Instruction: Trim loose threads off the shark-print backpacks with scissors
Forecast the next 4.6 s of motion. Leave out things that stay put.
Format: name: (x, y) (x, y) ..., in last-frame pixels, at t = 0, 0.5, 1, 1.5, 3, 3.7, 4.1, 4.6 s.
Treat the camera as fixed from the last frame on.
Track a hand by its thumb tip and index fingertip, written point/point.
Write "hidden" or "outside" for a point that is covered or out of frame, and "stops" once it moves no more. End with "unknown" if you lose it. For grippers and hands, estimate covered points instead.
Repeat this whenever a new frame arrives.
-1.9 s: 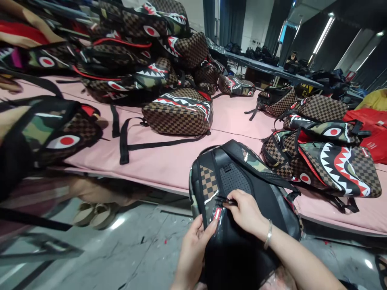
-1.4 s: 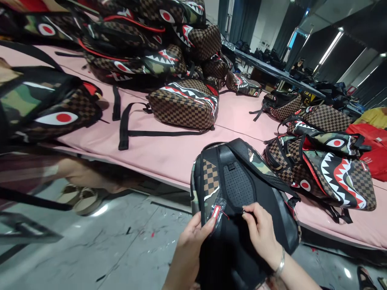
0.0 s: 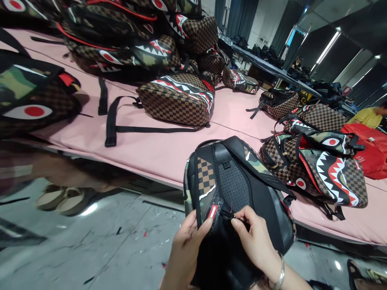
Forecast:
checkered shark-print backpack with black padded back: (237, 211) (237, 210) (236, 210) (236, 210) (230, 215) stops
small black thread snips: (231, 216) (228, 213) (229, 213) (228, 210) (225, 180) (220, 184) (211, 197) (209, 200)
left hand: (213, 217)/(212, 207) (213, 218)/(212, 207) (216, 216)/(214, 206) (213, 219)/(213, 209) (200, 237)/(198, 215) (198, 238)/(198, 213) stops
right hand: (235, 222)/(236, 224) (232, 219)/(231, 219) (233, 220)/(232, 222) (232, 213)/(231, 214) (225, 183)/(224, 178) (224, 183)/(224, 180) (212, 203)/(214, 196) (211, 203)/(214, 197)

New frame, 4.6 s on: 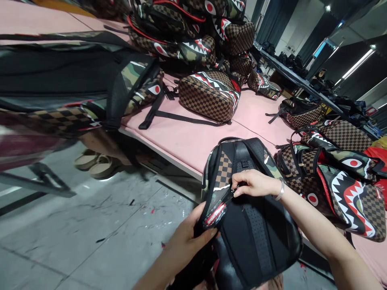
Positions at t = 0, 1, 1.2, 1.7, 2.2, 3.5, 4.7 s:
small black thread snips: (231, 193) (229, 194) (235, 194) (231, 194) (230, 192) (231, 209) (233, 220)
left hand: (219, 225)/(220, 202) (218, 226)/(218, 204) (212, 227)/(216, 207) (215, 226)/(219, 203) (214, 226)/(220, 203) (230, 222)/(227, 202) (217, 225)/(216, 228)
right hand: (233, 197)/(235, 192) (226, 200)/(230, 194) (239, 198)/(241, 191) (233, 199)/(233, 193) (232, 198)/(233, 192) (233, 214)/(234, 212) (237, 231)/(237, 233)

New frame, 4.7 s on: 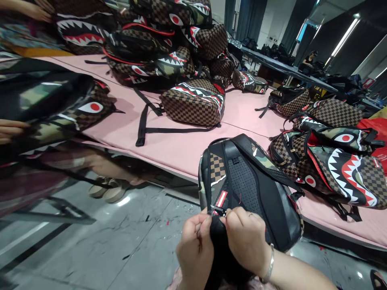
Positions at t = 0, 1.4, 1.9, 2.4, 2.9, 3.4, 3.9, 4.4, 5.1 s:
checkered shark-print backpack with black padded back: (247, 205) (243, 203) (245, 195) (240, 193) (232, 195) (234, 194) (234, 195) (233, 196) (231, 195)
small black thread snips: (221, 212) (283, 197) (281, 206) (277, 217) (275, 218) (271, 223) (269, 220) (263, 220) (249, 250)
right hand: (226, 220)/(227, 223) (281, 198)/(274, 192) (304, 191)/(306, 197) (268, 225)/(268, 218) (274, 227)/(269, 218) (272, 232)/(268, 223) (270, 228)/(265, 220) (267, 226)/(263, 220) (254, 245)/(252, 245)

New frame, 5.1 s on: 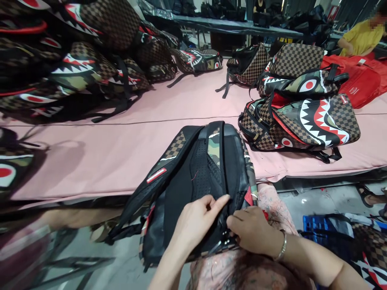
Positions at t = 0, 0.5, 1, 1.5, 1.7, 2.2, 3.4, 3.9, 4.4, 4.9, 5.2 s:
small black thread snips: (229, 237) (236, 229) (231, 197) (230, 198) (230, 197) (244, 205) (247, 185) (248, 184) (242, 195) (243, 189) (230, 198)
left hand: (224, 200)/(214, 216) (205, 197)/(205, 197) (210, 198)/(209, 202) (212, 198)/(213, 204) (211, 198)/(211, 204) (208, 189)/(205, 194) unknown
right hand: (234, 229)/(231, 231) (239, 231)/(232, 212) (237, 196)/(231, 192) (236, 196)/(228, 197) (237, 193)/(231, 196) (235, 201)/(234, 202) (233, 183)/(237, 193) (238, 187)/(239, 182) (248, 201)/(244, 194) (245, 192)/(244, 189) (226, 204)/(229, 202)

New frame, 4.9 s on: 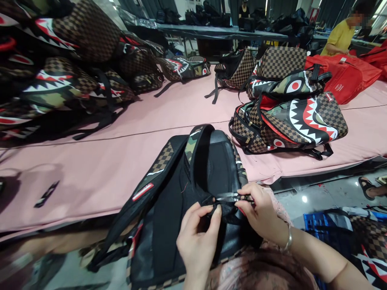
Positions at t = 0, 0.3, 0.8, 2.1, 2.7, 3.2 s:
small black thread snips: (235, 197) (222, 207) (229, 204) hidden (226, 225) (240, 205)
left hand: (217, 210)/(213, 209) (213, 215)/(210, 214) (216, 214)/(217, 211) (188, 232)/(193, 230) (221, 235)/(222, 246) (213, 242)/(216, 254)
right hand: (236, 200)/(235, 196) (218, 214)/(222, 212) (224, 211)/(225, 212) (239, 258)/(248, 251) (228, 228)/(226, 226) (233, 217)/(232, 209)

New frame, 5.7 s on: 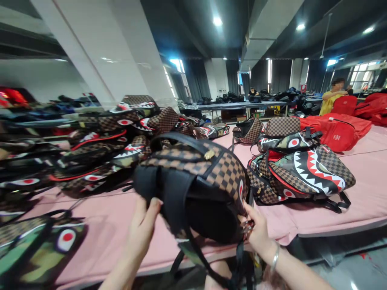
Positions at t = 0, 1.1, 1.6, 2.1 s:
checkered shark-print backpack with black padded back: (195, 192) (193, 200) (193, 201) (193, 204)
small black thread snips: hidden (247, 205) (203, 191) (213, 195)
left hand: (156, 200)/(155, 183) (183, 182)/(182, 188) (181, 179)/(180, 190) (115, 166)/(141, 167)
right hand: (244, 216)/(242, 200) (243, 213)/(240, 199) (202, 200)/(206, 195) (214, 197)/(208, 178)

